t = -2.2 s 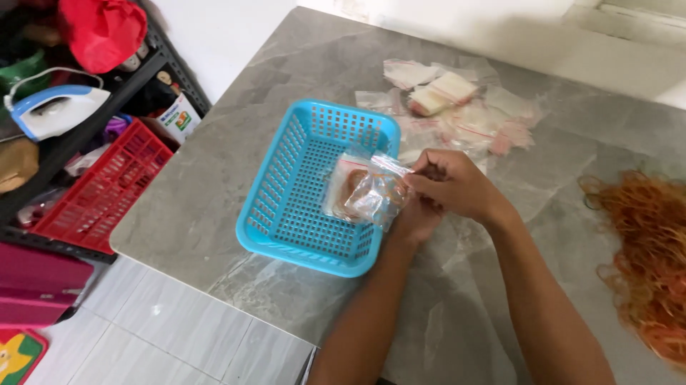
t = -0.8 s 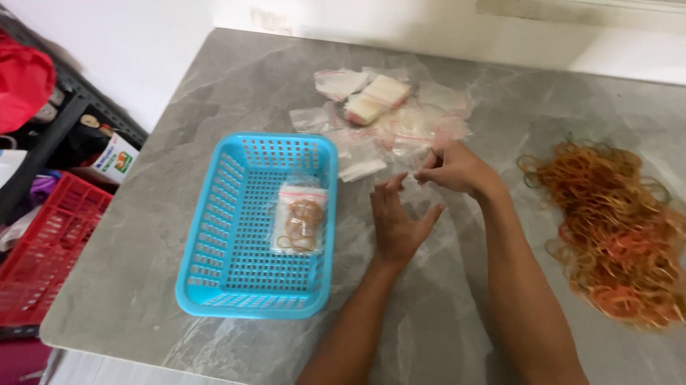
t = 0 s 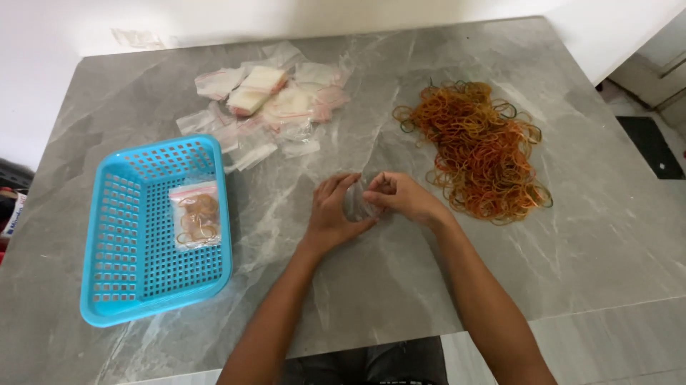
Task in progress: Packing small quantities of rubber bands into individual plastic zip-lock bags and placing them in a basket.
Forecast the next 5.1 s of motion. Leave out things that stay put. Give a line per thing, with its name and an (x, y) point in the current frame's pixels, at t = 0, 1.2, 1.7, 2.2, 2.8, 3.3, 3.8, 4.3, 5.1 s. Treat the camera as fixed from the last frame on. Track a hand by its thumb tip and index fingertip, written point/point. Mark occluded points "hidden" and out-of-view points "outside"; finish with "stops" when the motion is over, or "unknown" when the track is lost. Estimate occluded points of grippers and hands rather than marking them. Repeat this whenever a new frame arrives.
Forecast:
amber rubber band: hidden hidden hidden (405, 188) (387, 194) (372, 199) (370, 200) hidden hidden
right hand: (363, 196)/(369, 193) (432, 177)/(440, 174) (442, 171)/(444, 175) (406, 177)/(406, 171) (388, 187)/(385, 181) (376, 200)/(379, 192) (374, 203)/(376, 189) (372, 201)/(376, 192) (372, 198)/(369, 191)

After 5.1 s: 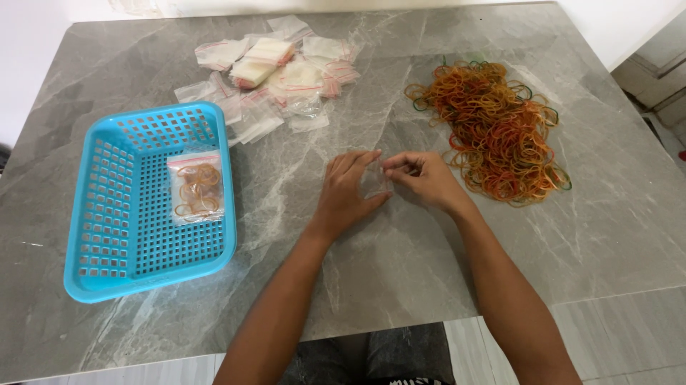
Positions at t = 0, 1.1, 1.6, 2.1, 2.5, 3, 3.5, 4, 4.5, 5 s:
amber rubber band: hidden (452, 156) (439, 140) (396, 164) (396, 171) (386, 177) (380, 178) hidden hidden hidden
amber rubber band: hidden hidden hidden hidden hidden hidden (451, 165) (451, 165) (440, 165) (431, 156)
right hand: (384, 175)/(381, 168) (459, 147)/(460, 147) (450, 135)/(449, 136) (406, 161)/(408, 162) (406, 165)/(406, 166) (391, 174)/(395, 173) (380, 177)/(385, 170) (396, 165)/(387, 159) (451, 162)/(452, 159) (427, 150)/(430, 149)

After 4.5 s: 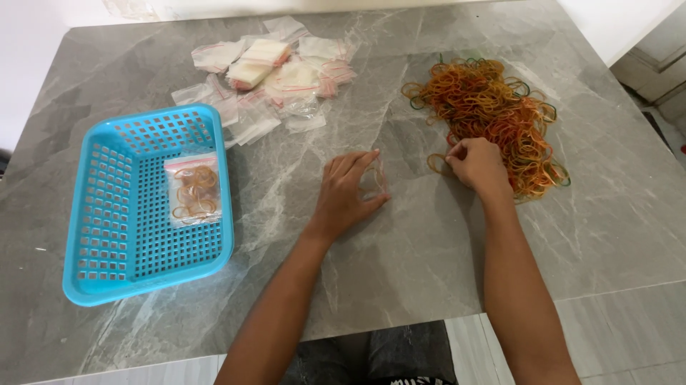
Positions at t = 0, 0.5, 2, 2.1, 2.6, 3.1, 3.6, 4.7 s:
amber rubber band: hidden hidden hidden (442, 160) (440, 159) (415, 164) (397, 163) (375, 180)
right hand: (449, 161)/(450, 158) (425, 149)/(427, 148) (433, 158)/(433, 148) (443, 159)/(444, 149) (442, 159)/(442, 154) (422, 158)/(424, 155) (405, 164)/(409, 159) (378, 181)/(378, 177)

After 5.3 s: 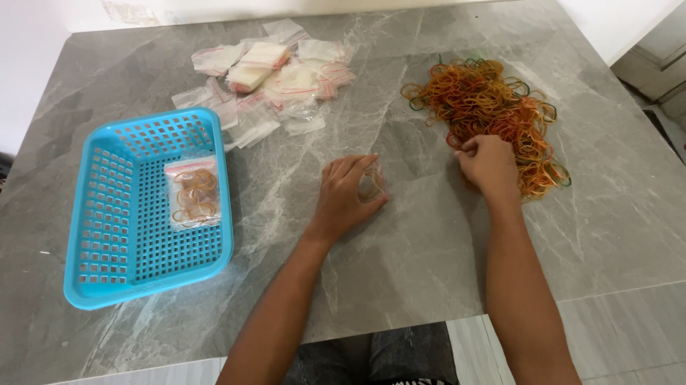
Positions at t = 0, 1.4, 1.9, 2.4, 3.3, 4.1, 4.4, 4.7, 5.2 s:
amber rubber band: hidden (412, 160) (386, 172) (378, 175) (375, 176) hidden hidden hidden hidden
right hand: (460, 153)/(465, 148) (409, 154)/(412, 150) (395, 167)/(395, 162) (384, 171)/(384, 166) (384, 167)/(382, 164) (377, 178)/(377, 170) (371, 179)/(383, 171) (374, 177)/(385, 174) (380, 163)/(377, 171)

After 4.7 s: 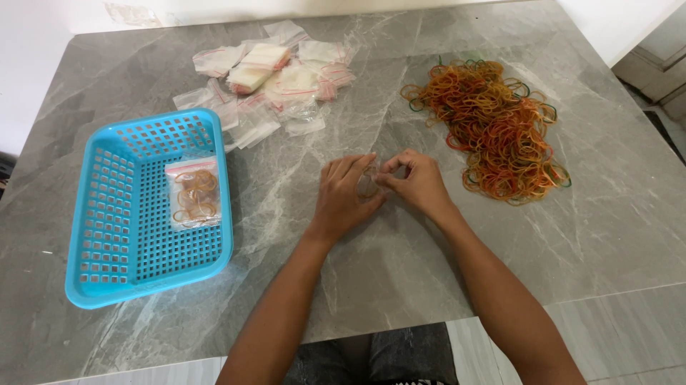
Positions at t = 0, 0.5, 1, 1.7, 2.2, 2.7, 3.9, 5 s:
clear zip-lock bag: (368, 183) (368, 181) (367, 180) (374, 189) (376, 191) (378, 197) (375, 200) (367, 200)
left hand: (387, 193)/(374, 155) (386, 189)/(371, 151) (389, 188)/(369, 150) (369, 170)/(367, 163) (371, 170)/(368, 168) (371, 171)/(368, 172) (372, 178)/(371, 178) (367, 174)/(367, 174)
right hand: (374, 177)/(385, 174) (379, 164)/(376, 171) (378, 169)/(370, 166) (381, 175)/(378, 174) (379, 180)/(378, 178) (379, 182)/(377, 180) (372, 184)/(374, 184) (383, 196)/(393, 204)

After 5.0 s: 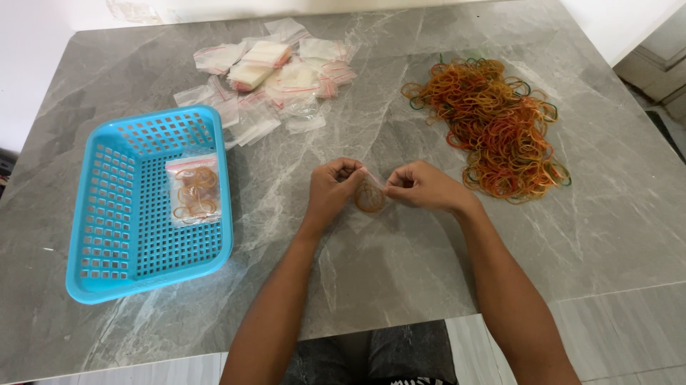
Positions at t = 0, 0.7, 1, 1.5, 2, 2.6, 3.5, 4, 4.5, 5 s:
clear zip-lock bag: (367, 198) (370, 200) (364, 196) (367, 177) (268, 171) (200, 186) stops
empty clear zip-lock bag: hidden hidden hidden hidden hidden hidden (316, 105) (344, 138) (363, 160) (360, 168)
left hand: (367, 171)/(367, 171) (367, 174)/(367, 173) (365, 171)/(365, 171) (338, 146)/(347, 150) (351, 152)/(351, 148) (303, 137)/(312, 149) (301, 138)/(304, 148) (306, 144)/(317, 149) (331, 141)/(324, 148) (344, 153)/(338, 157)
right hand: (383, 193)/(393, 201) (391, 201)/(404, 206) (385, 203)/(391, 205) (392, 175)/(393, 168) (287, 146)/(286, 145) (221, 161)/(221, 151) (323, 123)/(333, 126) (358, 148)/(367, 152) (380, 168)/(385, 167) (381, 162)/(390, 147)

